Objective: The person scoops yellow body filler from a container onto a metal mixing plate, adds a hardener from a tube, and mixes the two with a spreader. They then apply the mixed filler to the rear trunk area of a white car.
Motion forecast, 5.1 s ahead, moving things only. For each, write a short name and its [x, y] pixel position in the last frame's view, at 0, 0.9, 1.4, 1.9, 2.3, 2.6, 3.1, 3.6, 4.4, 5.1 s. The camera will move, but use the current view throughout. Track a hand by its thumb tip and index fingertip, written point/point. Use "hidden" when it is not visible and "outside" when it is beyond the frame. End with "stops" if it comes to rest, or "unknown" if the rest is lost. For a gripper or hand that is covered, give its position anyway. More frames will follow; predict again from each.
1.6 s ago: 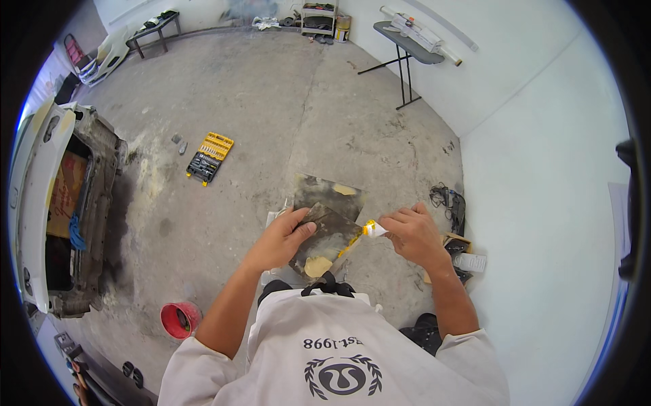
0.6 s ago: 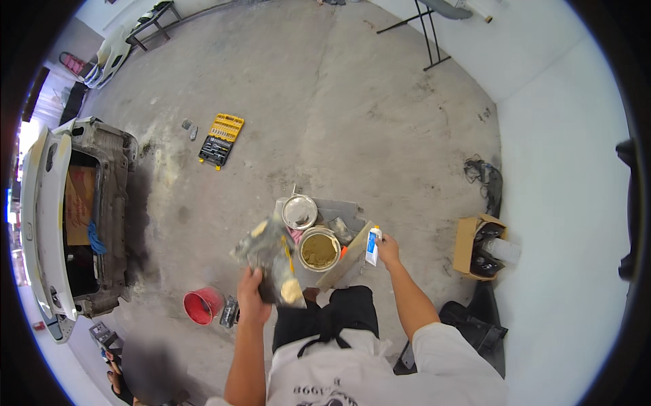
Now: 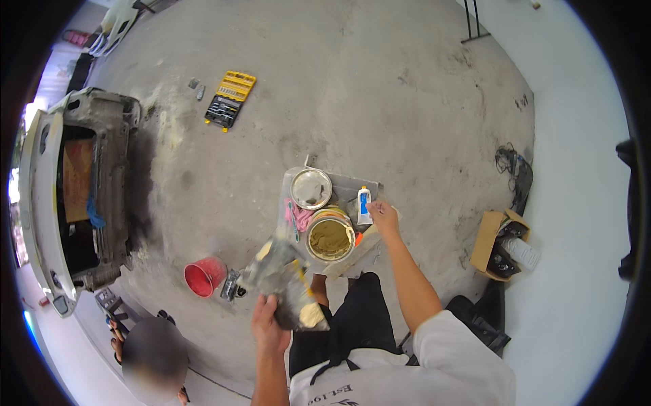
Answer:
dark metal mixing plate: [297, 299] outside [72, 370] [130, 330] [127, 316] [153, 285] [147, 290] [112, 289] [115, 294] [145, 283]
metal filler spreader: [271, 263] outside [181, 329] [136, 359] [118, 325] [127, 285] [134, 310] [108, 339] [115, 322] [135, 291]
left hand: [272, 297]/[274, 281] [187, 393]/[165, 381] unknown
right hand: [365, 208]/[370, 206] outside [224, 350]/[177, 343] outside/[144, 352] [131, 368]/[118, 306] [155, 316]/[143, 295] [164, 340]/[151, 327] [124, 372]/[113, 336] [125, 347]/[116, 312] [163, 319]/[153, 305]

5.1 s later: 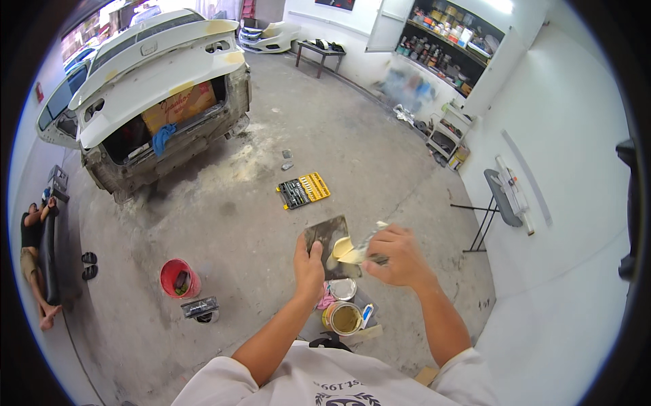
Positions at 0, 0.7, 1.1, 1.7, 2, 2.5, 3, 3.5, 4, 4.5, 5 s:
dark metal mixing plate: [332, 248] [336, 240] [335, 239] [331, 245] [338, 241] [338, 258] [330, 256] [329, 250] [326, 224] [327, 235] [309, 233]
metal filler spreader: [368, 247] [380, 244] [398, 240] [360, 262] [382, 255] [378, 259] [358, 253] [368, 252] [390, 235] [370, 248] [349, 245]
left hand: [318, 242]/[314, 228] [320, 237]/[316, 222] [321, 234]/[319, 218] [311, 239]/[306, 227] [320, 238]/[316, 224] [323, 250]/[318, 235] [317, 252]/[313, 238] [315, 248]/[310, 236] [311, 227]/[304, 207] [308, 230]/[302, 216] [293, 231]/[287, 219]
right hand: [366, 268]/[370, 259] [383, 264]/[376, 246] [385, 266]/[385, 249] [379, 277]/[365, 251] [404, 267]/[384, 246] [381, 264]/[363, 261] [370, 265]/[353, 265] [375, 271]/[367, 259] [391, 252]/[386, 233] [370, 263]/[367, 251] [364, 267]/[353, 245]

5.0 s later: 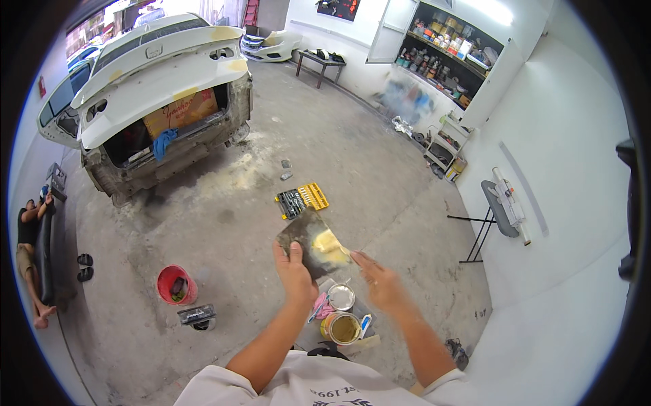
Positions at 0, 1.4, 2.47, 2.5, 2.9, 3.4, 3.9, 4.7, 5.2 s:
dark metal mixing plate: [313, 244] [330, 242] [326, 253] [327, 254] [323, 253] [321, 248] [327, 233] [361, 259] [351, 257]
metal filler spreader: [352, 256] [366, 266] [372, 259] [360, 261] [355, 254] [357, 249] [366, 271] [383, 294] [395, 309]
left hand: [297, 241]/[291, 230] [310, 240]/[303, 229] [305, 248]/[300, 239] [304, 248]/[299, 239] [310, 248]/[304, 239] [309, 244]/[305, 236] [304, 228]/[299, 218] [345, 254]/[334, 246] [336, 248]/[337, 238]
right hand: [367, 277]/[356, 256] [374, 274]/[367, 260] [368, 272]/[363, 256] [368, 273]/[363, 258] [370, 270]/[352, 262] [361, 277]/[347, 265] [368, 278]/[365, 260] [372, 286]/[394, 242] [388, 307]/[407, 246]

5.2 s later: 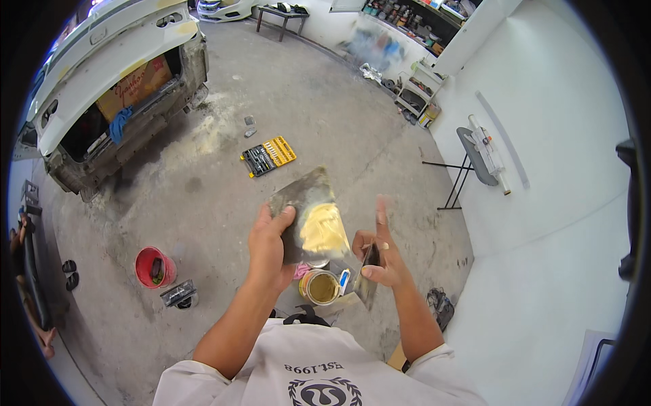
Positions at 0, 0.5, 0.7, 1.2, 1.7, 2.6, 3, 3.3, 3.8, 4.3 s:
dark metal mixing plate: [310, 217] [322, 252] [325, 253] [323, 255] [300, 228] [341, 251] [343, 258] [345, 258] [317, 249] [355, 263]
metal filler spreader: [368, 274] [383, 300] [375, 299] [374, 301] [383, 295] [384, 270] [383, 282] [380, 292] [395, 279] hidden
left hand: [291, 209]/[293, 196] [316, 235]/[325, 217] [319, 239]/[327, 222] [323, 243]/[332, 225] [291, 209]/[301, 192] [325, 242]/[321, 229] [331, 247]/[327, 235] [332, 247]/[330, 235] [307, 241]/[306, 227] [334, 256]/[328, 240]
right hand: [359, 273]/[376, 198] [364, 320]/[347, 279] [357, 320]/[351, 282] [366, 318]/[348, 290] [404, 266]/[329, 252] [416, 237]/[379, 194] [412, 254]/[379, 201] [397, 256]/[375, 209] [407, 239]/[366, 226] [382, 238]/[356, 228]

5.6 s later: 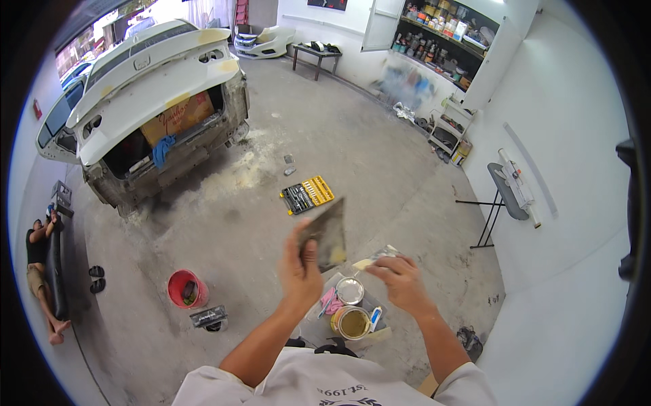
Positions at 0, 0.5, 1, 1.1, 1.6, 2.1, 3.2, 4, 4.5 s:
dark metal mixing plate: [324, 235] [321, 247] [316, 256] [317, 258] [319, 250] [317, 236] [289, 234] [286, 247] [331, 227]
metal filler spreader: [376, 260] [368, 248] [350, 244] [348, 254] [353, 252] [374, 253] [320, 239] [319, 234] [383, 241]
left hand: [310, 241]/[305, 221] [303, 244]/[294, 235] [308, 253]/[299, 242] [307, 254]/[298, 243] [311, 245]/[304, 234] [302, 233]/[292, 218] [269, 234]/[261, 223] [270, 240]/[265, 232] [313, 227]/[307, 217]
right hand: [377, 279]/[362, 268] [370, 263]/[368, 246] [353, 270]/[336, 267] [353, 269]/[335, 265] [364, 278]/[349, 267] [376, 266]/[366, 254] [343, 258]/[329, 240] [326, 257]/[308, 255] [384, 244]/[375, 226]

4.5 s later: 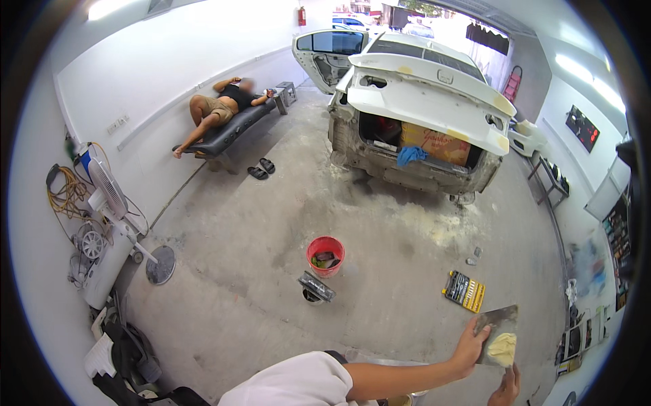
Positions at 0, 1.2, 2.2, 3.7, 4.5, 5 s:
dark metal mixing plate: [496, 336] [454, 262] [475, 284] [436, 299] [291, 156] [252, 113]
metal filler spreader: [512, 374] [465, 296] [492, 303] [454, 350] [307, 186] [252, 109]
left hand: [490, 326]/[490, 316] [443, 256]/[442, 244] [467, 276]/[469, 263] [431, 284]/[438, 273] [277, 146]/[282, 144] [244, 110]/[248, 107]
right hand: [512, 375]/[517, 360] [478, 309]/[480, 290] [491, 317]/[487, 302] [438, 364]/[446, 344] [312, 196]/[314, 183] [251, 116]/[257, 106]

